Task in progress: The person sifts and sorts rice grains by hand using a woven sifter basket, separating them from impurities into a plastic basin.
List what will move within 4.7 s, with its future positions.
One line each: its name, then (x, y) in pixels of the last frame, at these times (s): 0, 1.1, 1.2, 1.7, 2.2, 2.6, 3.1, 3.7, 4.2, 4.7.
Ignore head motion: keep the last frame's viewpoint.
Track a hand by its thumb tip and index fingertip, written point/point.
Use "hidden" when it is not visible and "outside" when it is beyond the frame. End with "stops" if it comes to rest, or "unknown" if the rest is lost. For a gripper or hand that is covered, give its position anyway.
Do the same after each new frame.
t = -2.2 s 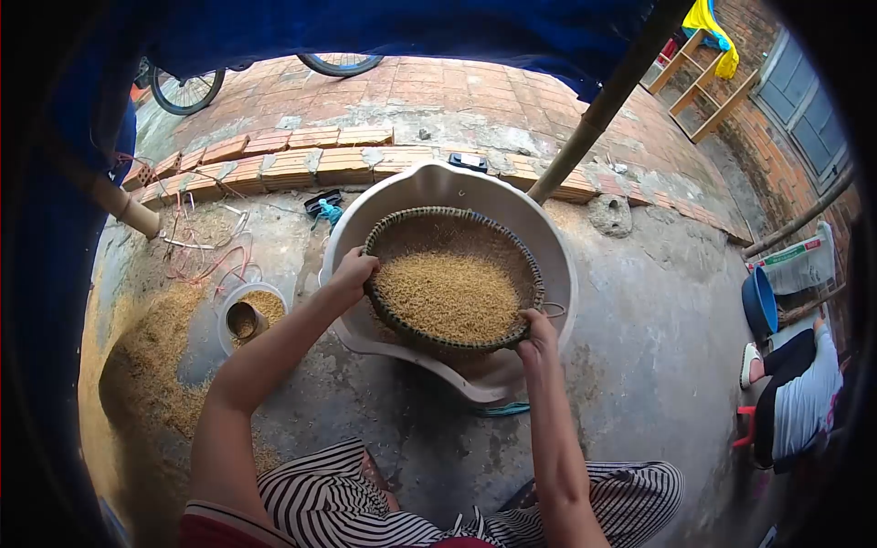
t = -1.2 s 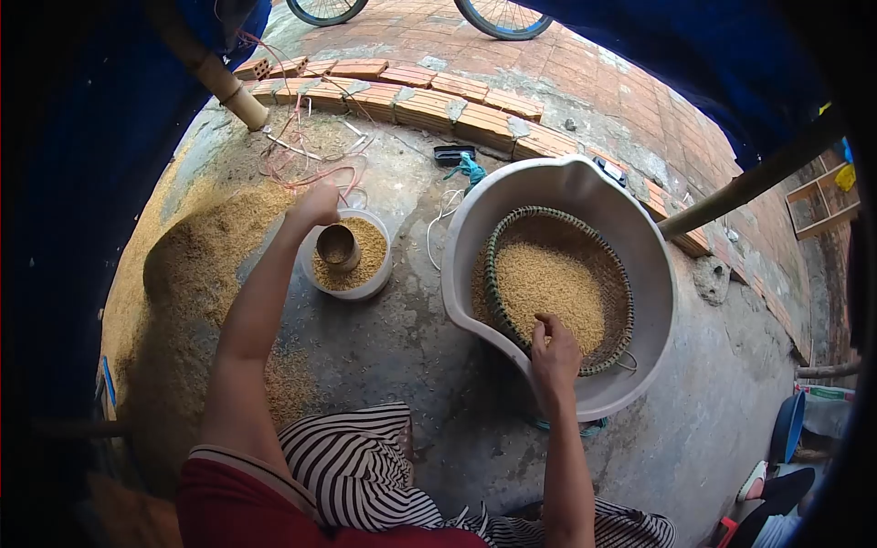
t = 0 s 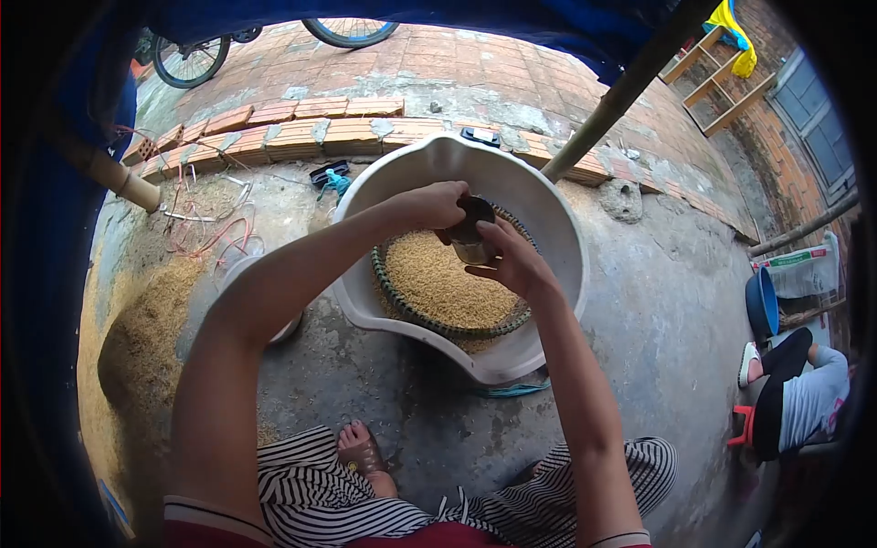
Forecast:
metal tin can: (473, 230) (472, 274) (474, 262) (461, 265) (431, 236) (245, 278) (235, 301) (255, 261) (487, 240) (479, 228)
left hand: (463, 215)/(469, 202) (448, 300)/(444, 259) (451, 282)/(458, 227) (460, 292)/(468, 235) (434, 255)/(431, 200) (234, 292)/(259, 255) (244, 315)/(232, 295) (266, 277)/(274, 242) (472, 257)/(484, 213) (441, 248)/(453, 228)
right hand: (485, 224)/(479, 216) (473, 275)/(471, 267) (488, 265)/(485, 258) (476, 274)/(466, 248) (481, 269)/(475, 261) (471, 272)/(464, 267) (469, 278)/(462, 273) (469, 279)/(462, 274) (504, 233)/(487, 234) (481, 251)/(477, 210)

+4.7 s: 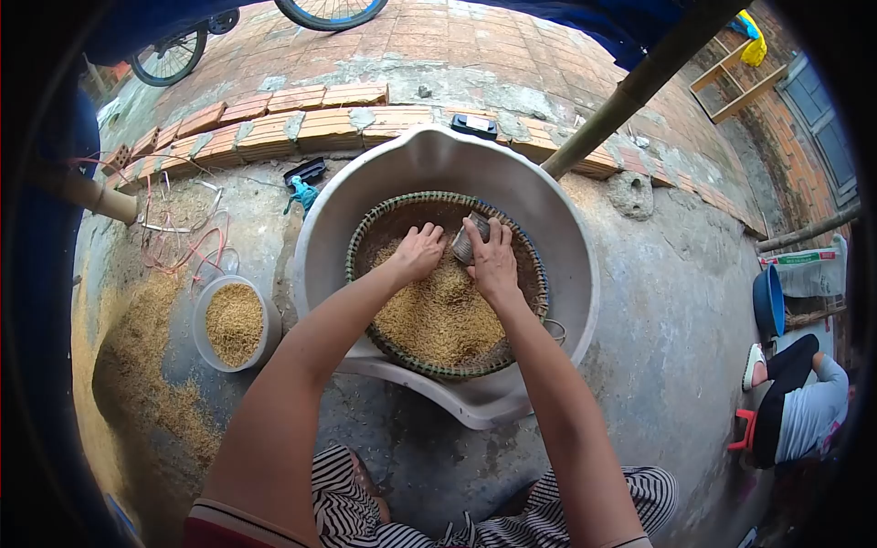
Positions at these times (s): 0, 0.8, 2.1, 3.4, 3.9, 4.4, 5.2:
metal tin can: (471, 240) (450, 323) (455, 267) (395, 297) (400, 283) (400, 283) (406, 277)
left hand: (428, 260)/(443, 237) (417, 363)/(421, 327) (449, 314)/(445, 303) (415, 265)/(432, 244) (435, 361)/(442, 325) (449, 335)/(440, 333) (394, 309)/(403, 240)
right hand: (474, 266)/(468, 220) (448, 344)/(463, 302) (454, 292)/(444, 291) (438, 336)/(426, 324) (481, 323)/(481, 302) (448, 317)/(448, 319) (437, 319)/(444, 307)

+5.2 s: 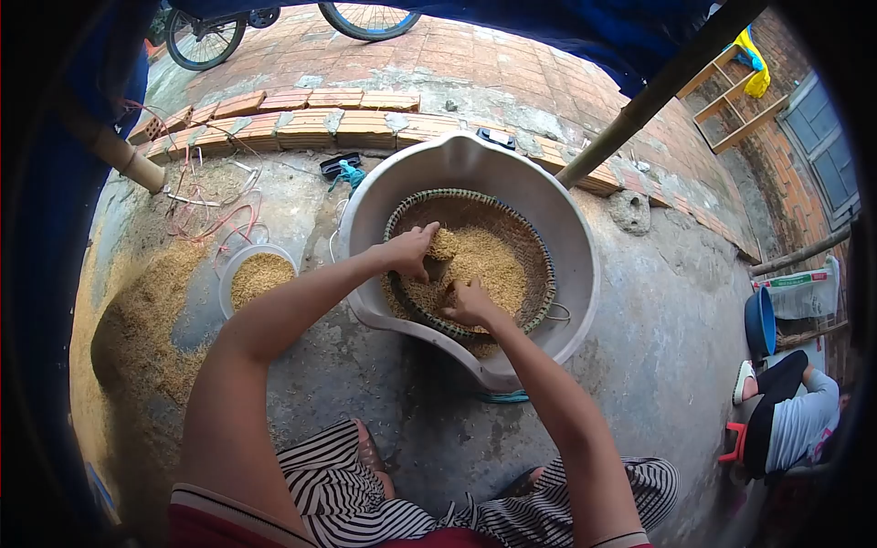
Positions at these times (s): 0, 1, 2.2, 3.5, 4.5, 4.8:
metal tin can: (437, 253) (460, 256) (344, 212) (228, 283) (519, 280) (565, 268)
left hand: (423, 281)/(435, 224) (459, 272)/(465, 218) (337, 244)/(355, 174) (231, 299)/(228, 272) (511, 302)/(538, 241) (407, 252)/(393, 243)
right hand: (459, 296)/(465, 287) (491, 295)/(489, 288) (491, 299)/(488, 297) (485, 303)/(482, 302) (526, 290)/(506, 287) (579, 276)/(557, 265)

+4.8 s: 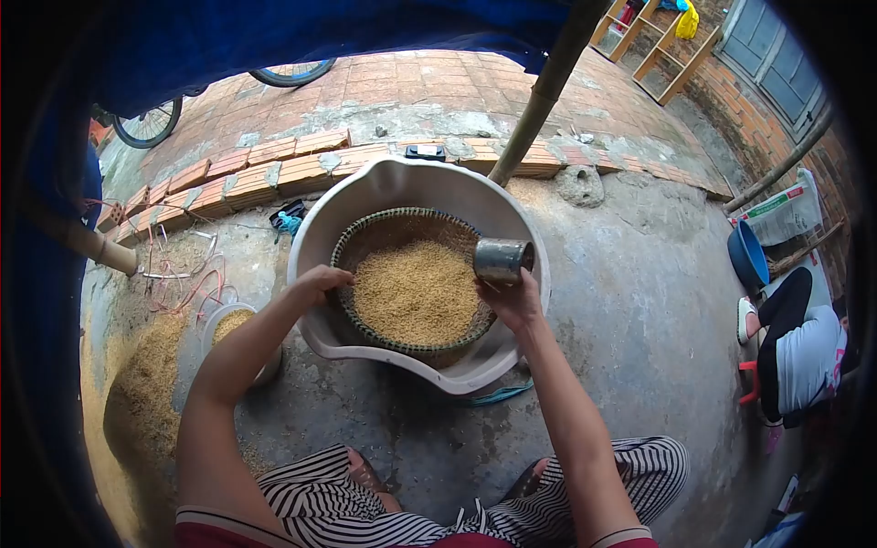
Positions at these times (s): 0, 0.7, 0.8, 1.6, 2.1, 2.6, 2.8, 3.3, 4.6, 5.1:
round woven sifter basket: (415, 281) (405, 210) (410, 221) (409, 272) stops
metal tin can: (503, 260) (504, 269) (503, 273) (451, 287) (457, 285) (426, 309) (415, 302) (413, 291) stops
left hand: (353, 283)/(342, 277) (338, 253)/(337, 238) (337, 251)/(337, 235) (338, 283)/(326, 257) (393, 343)/(386, 298) (406, 338)/(398, 332) (410, 322)/(401, 310) (381, 328)/(372, 308) (390, 320)/(378, 300) (401, 331)/(394, 326)
right hand: (516, 265)/(495, 260) (526, 278)/(488, 262) (525, 281)/(489, 265) (468, 287)/(457, 283) (448, 287)/(449, 266) (424, 320)/(442, 293) (420, 304)/(426, 301) (442, 284)/(435, 293) (447, 303)/(456, 298) (402, 322)/(401, 329)

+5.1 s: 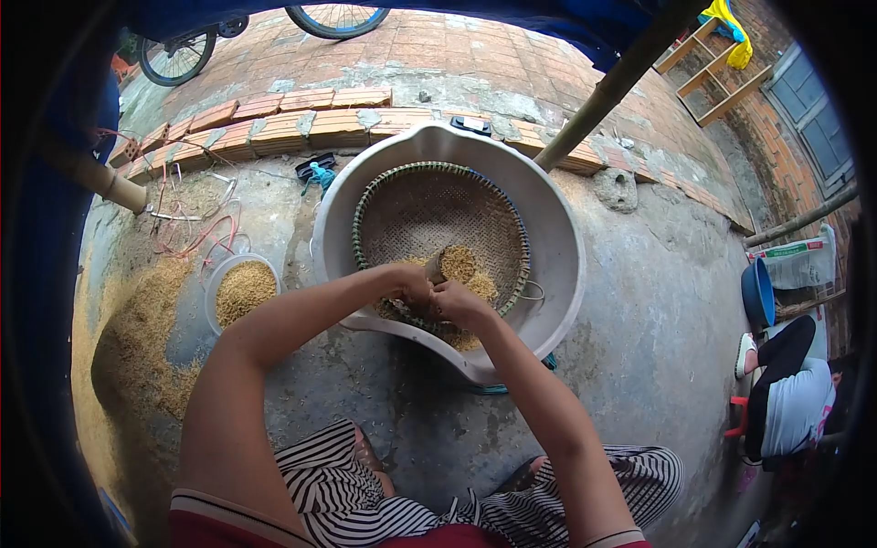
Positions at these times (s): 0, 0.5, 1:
left hand: (425, 307)/(418, 301) (447, 256)/(448, 235) (453, 292)/(467, 241)
right hand: (426, 298)/(424, 305) (482, 256)/(471, 247) (494, 283)/(490, 269)

